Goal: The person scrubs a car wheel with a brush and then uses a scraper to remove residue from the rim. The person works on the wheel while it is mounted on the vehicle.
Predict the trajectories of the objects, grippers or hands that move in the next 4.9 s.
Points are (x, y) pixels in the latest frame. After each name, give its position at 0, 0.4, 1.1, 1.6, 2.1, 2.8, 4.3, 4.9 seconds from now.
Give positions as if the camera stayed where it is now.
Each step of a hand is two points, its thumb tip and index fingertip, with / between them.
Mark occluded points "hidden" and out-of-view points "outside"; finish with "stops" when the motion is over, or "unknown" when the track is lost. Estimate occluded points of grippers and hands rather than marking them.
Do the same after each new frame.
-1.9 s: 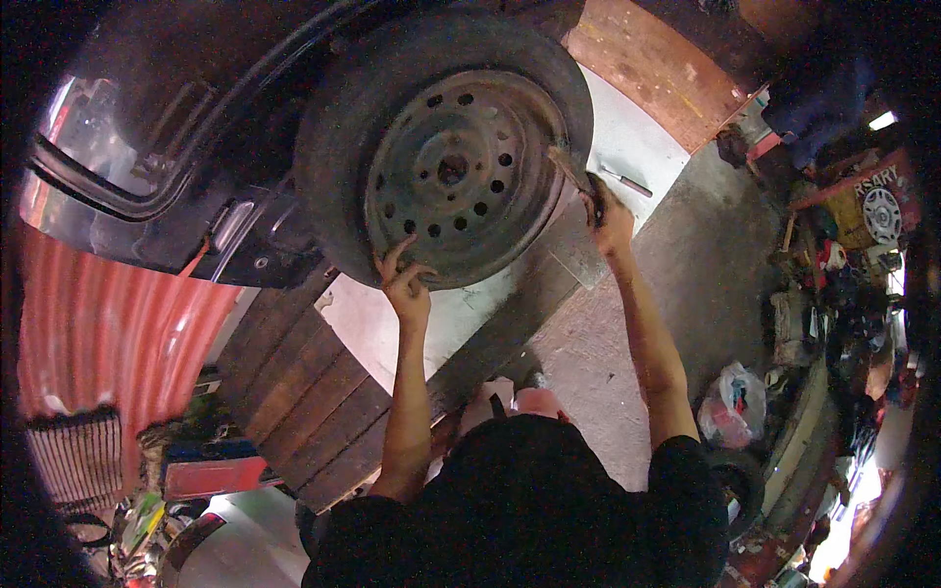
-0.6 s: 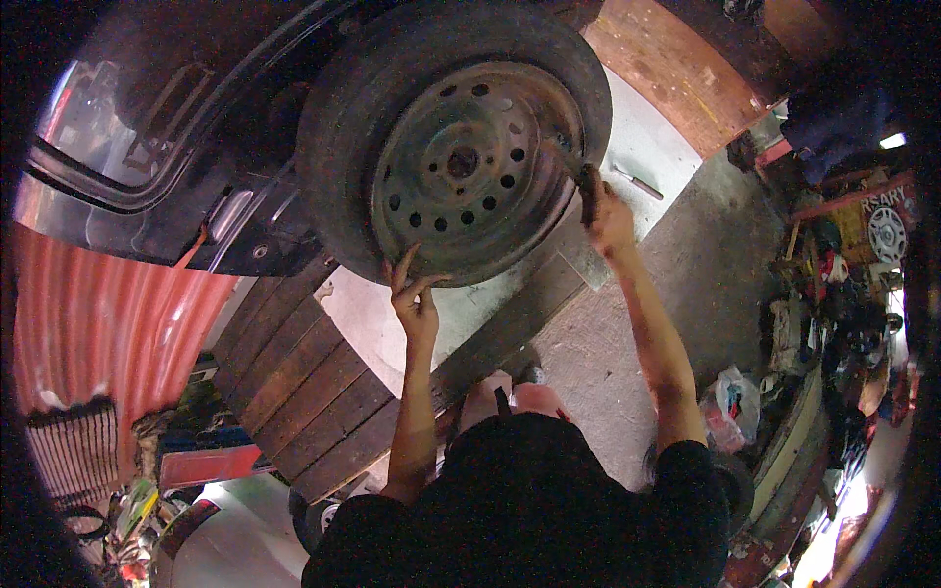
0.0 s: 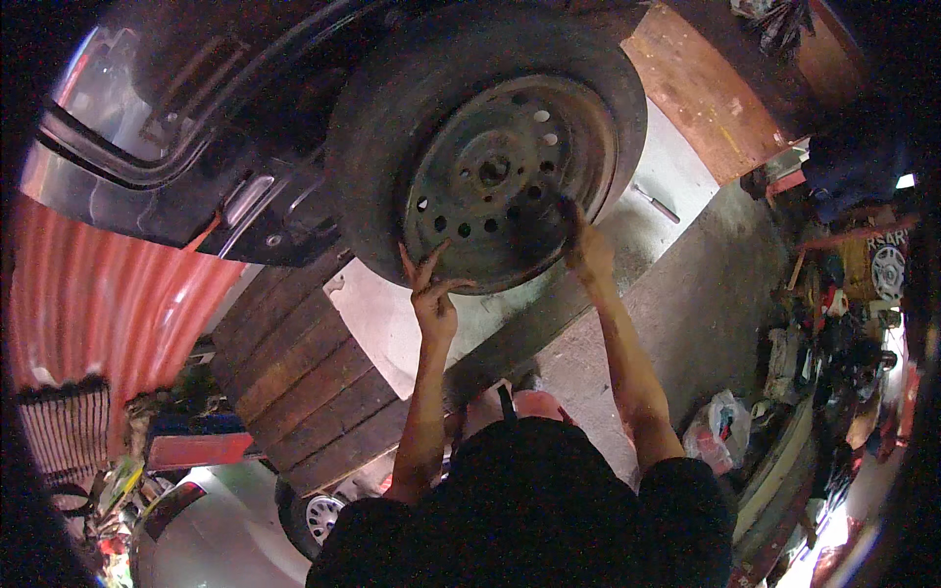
wooden-handled wire brush: (562, 210) (559, 223) (513, 249) (527, 242) (582, 191) (518, 246) (538, 240) (530, 238)
left hand: (444, 284)/(470, 279) (448, 287)/(476, 279) (447, 290)/(466, 288) (448, 295)/(465, 293) (478, 307)/(497, 295) (495, 341)/(507, 329) (469, 344)/(480, 333) (459, 316)/(470, 308)
right hand: (568, 238)/(566, 203) (560, 251)/(566, 214) (516, 273)/(521, 244) (523, 249)/(528, 250) (587, 219)/(587, 206) (524, 245)/(525, 242) (524, 264)/(525, 249) (549, 258)/(553, 243)

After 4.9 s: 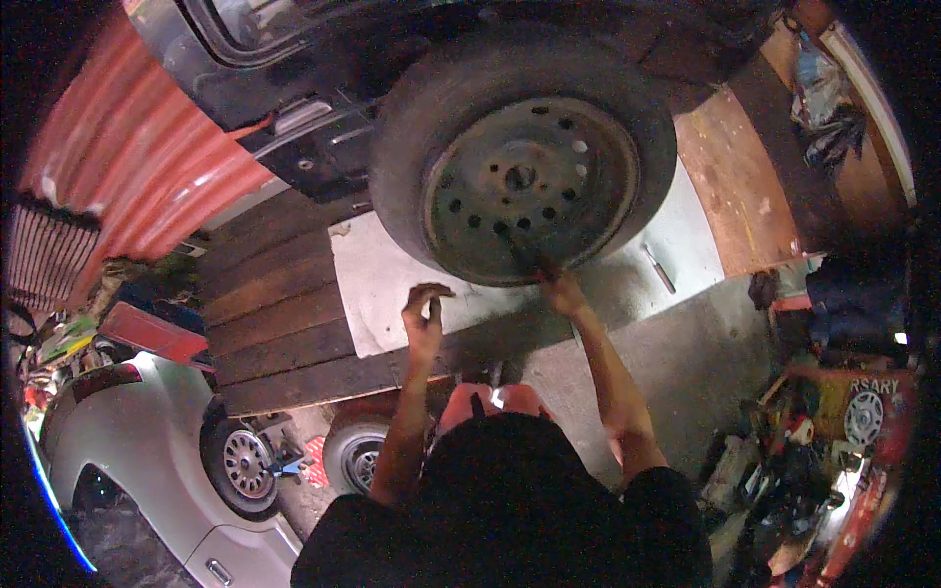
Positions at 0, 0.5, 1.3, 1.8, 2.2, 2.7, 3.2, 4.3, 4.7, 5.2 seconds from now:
wooden-handled wire brush: (526, 254) (507, 258) (508, 275) (494, 253) (494, 257) (462, 243) (578, 236) (578, 254) (578, 254) (560, 242)
left hand: (436, 297)/(449, 291) (428, 289)/(439, 284) (417, 299)/(428, 292) (449, 302)/(458, 299) (439, 308)/(450, 303) (426, 306)/(437, 302) (424, 303)/(435, 299) (487, 296)/(484, 266) (496, 314)/(495, 287) (510, 328)/(508, 301)
right hand: (537, 278)/(546, 266) (528, 274)/(530, 265) (518, 259)/(518, 267) (513, 283)/(513, 269) (513, 286)/(517, 277) (471, 251)/(467, 250) (575, 245)/(577, 236) (591, 274)/(594, 248) (570, 286)/(577, 257) (562, 271)/(563, 246)

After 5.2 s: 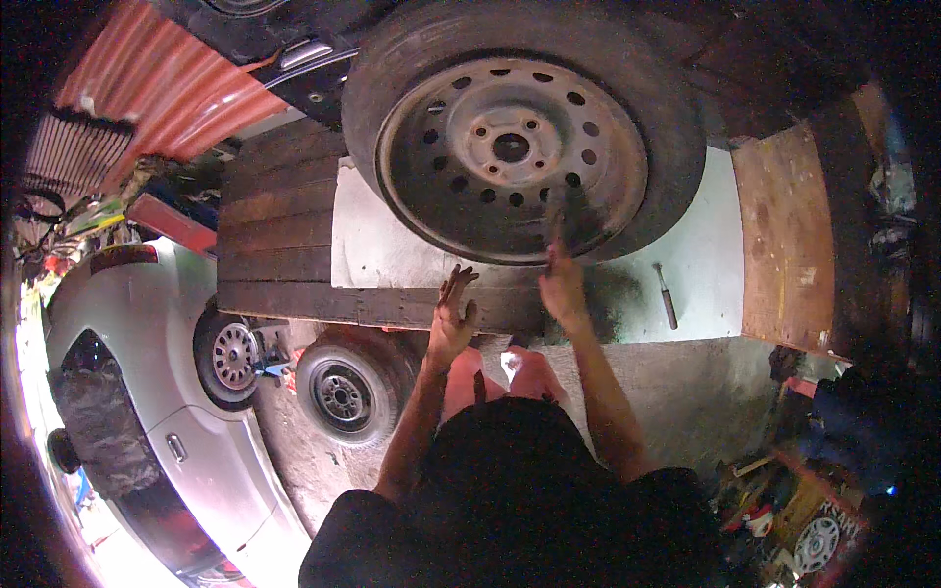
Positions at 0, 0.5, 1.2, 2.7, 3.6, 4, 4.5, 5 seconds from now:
wooden-handled wire brush: (556, 231) (571, 220) (535, 240) (592, 304) (690, 277) (679, 267) (691, 283) (691, 283)
metal scraper with dark handle: (665, 297) (665, 297) (665, 297) (665, 297) (651, 292) (643, 278) (626, 313) (561, 314)
left hand: (470, 303)/(474, 276) (454, 281)/(460, 256) (445, 276)/(461, 255) (452, 261)/(459, 234) (610, 346)/(607, 324) (614, 359)/(611, 339) (588, 391)/(583, 372) (504, 391)/(494, 369)
right hand: (549, 262)/(557, 236) (554, 257)/(558, 238) (526, 274)/(538, 257) (576, 320)/(597, 309) (658, 310)/(668, 294) (647, 298)/(654, 283) (633, 326)/(628, 316) (562, 330)/(564, 315)

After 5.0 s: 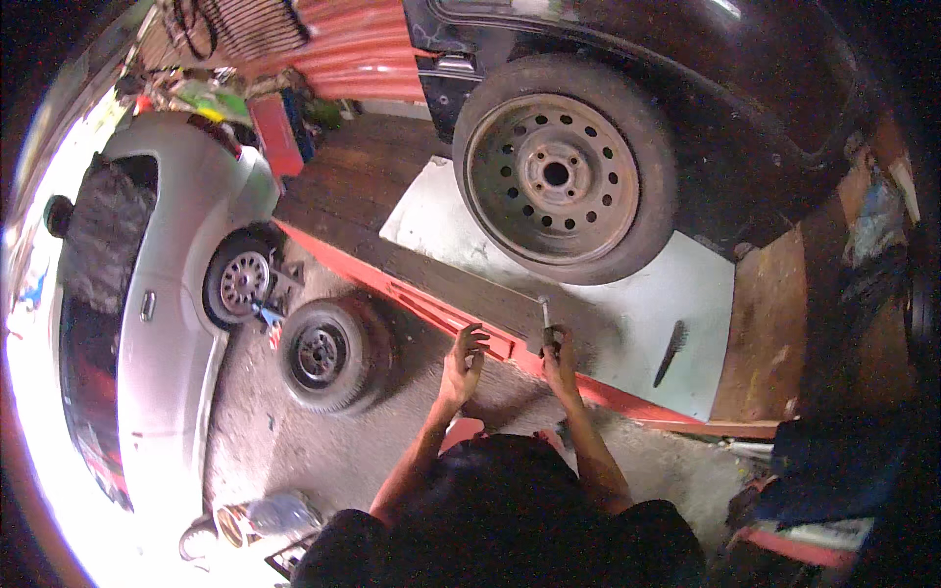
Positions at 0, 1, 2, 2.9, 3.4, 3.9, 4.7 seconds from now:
metal scraper with dark handle: (548, 328) (511, 224) (541, 175) (514, 207) (531, 192) (512, 217) (533, 180)
left hand: (478, 352)/(479, 326) (446, 221)/(453, 201) (481, 170)/(493, 144) (490, 172)/(500, 143) (481, 189)/(484, 153) (480, 188)/(481, 152) (484, 182)/(487, 135)
right hand: (544, 342)/(550, 331) (503, 238)/(521, 223) (540, 182)/(553, 175) (498, 219)/(525, 202) (512, 212)/(533, 192) (508, 216)/(523, 209) (523, 185)/(534, 176)

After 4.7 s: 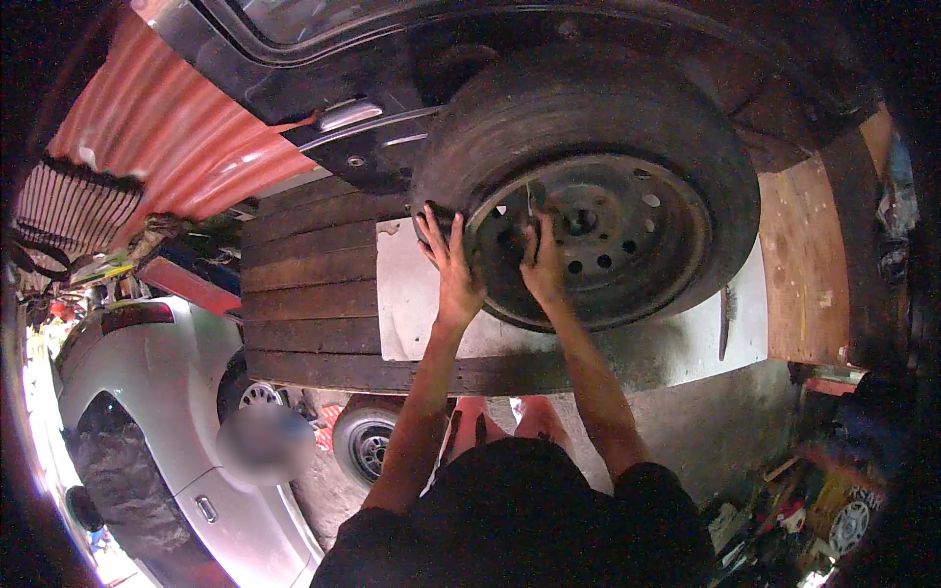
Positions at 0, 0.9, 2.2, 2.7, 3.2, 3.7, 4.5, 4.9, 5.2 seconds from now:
metal scraper with dark handle: (532, 218) (502, 249) (505, 275) (509, 282) (504, 274) (502, 266) stops
right hand: (525, 234)/(529, 211) (501, 260)/(507, 239) (503, 282)/(510, 264) (505, 281)/(511, 259) (499, 281)/(515, 250) (500, 277)/(507, 258) (503, 273)/(512, 260) stops

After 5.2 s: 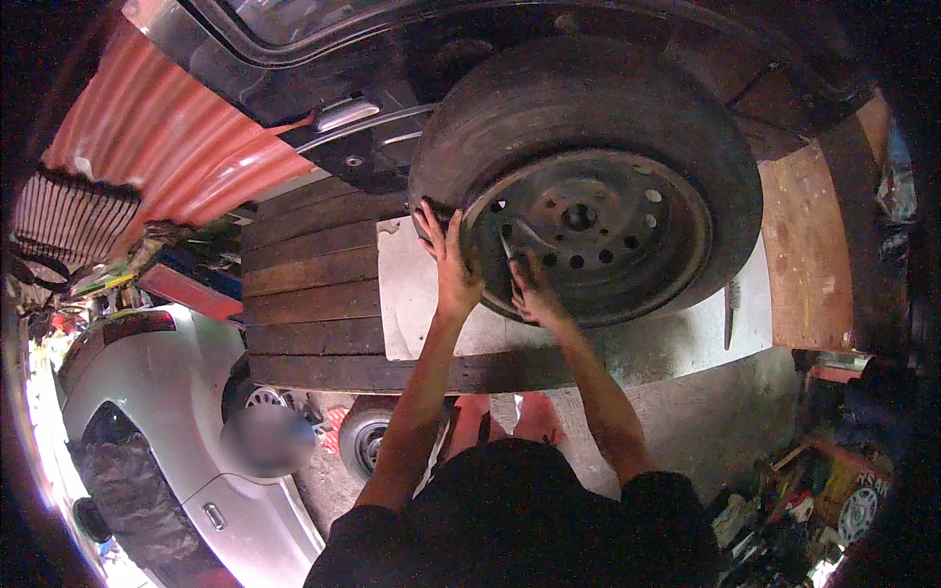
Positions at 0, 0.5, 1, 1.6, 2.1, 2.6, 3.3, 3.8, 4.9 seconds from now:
metal scraper with dark handle: (512, 260) (510, 274) (510, 250) (512, 258) (523, 251) (519, 248) (515, 245) (511, 240) (506, 221)
right hand: (511, 265)/(521, 253) (504, 280)/(510, 261) (507, 258)/(510, 242) (506, 270)/(515, 250) (523, 252)/(527, 248) (516, 247)/(523, 262) (516, 253)/(516, 255) (511, 238)/(510, 233) (507, 221)/(495, 242)

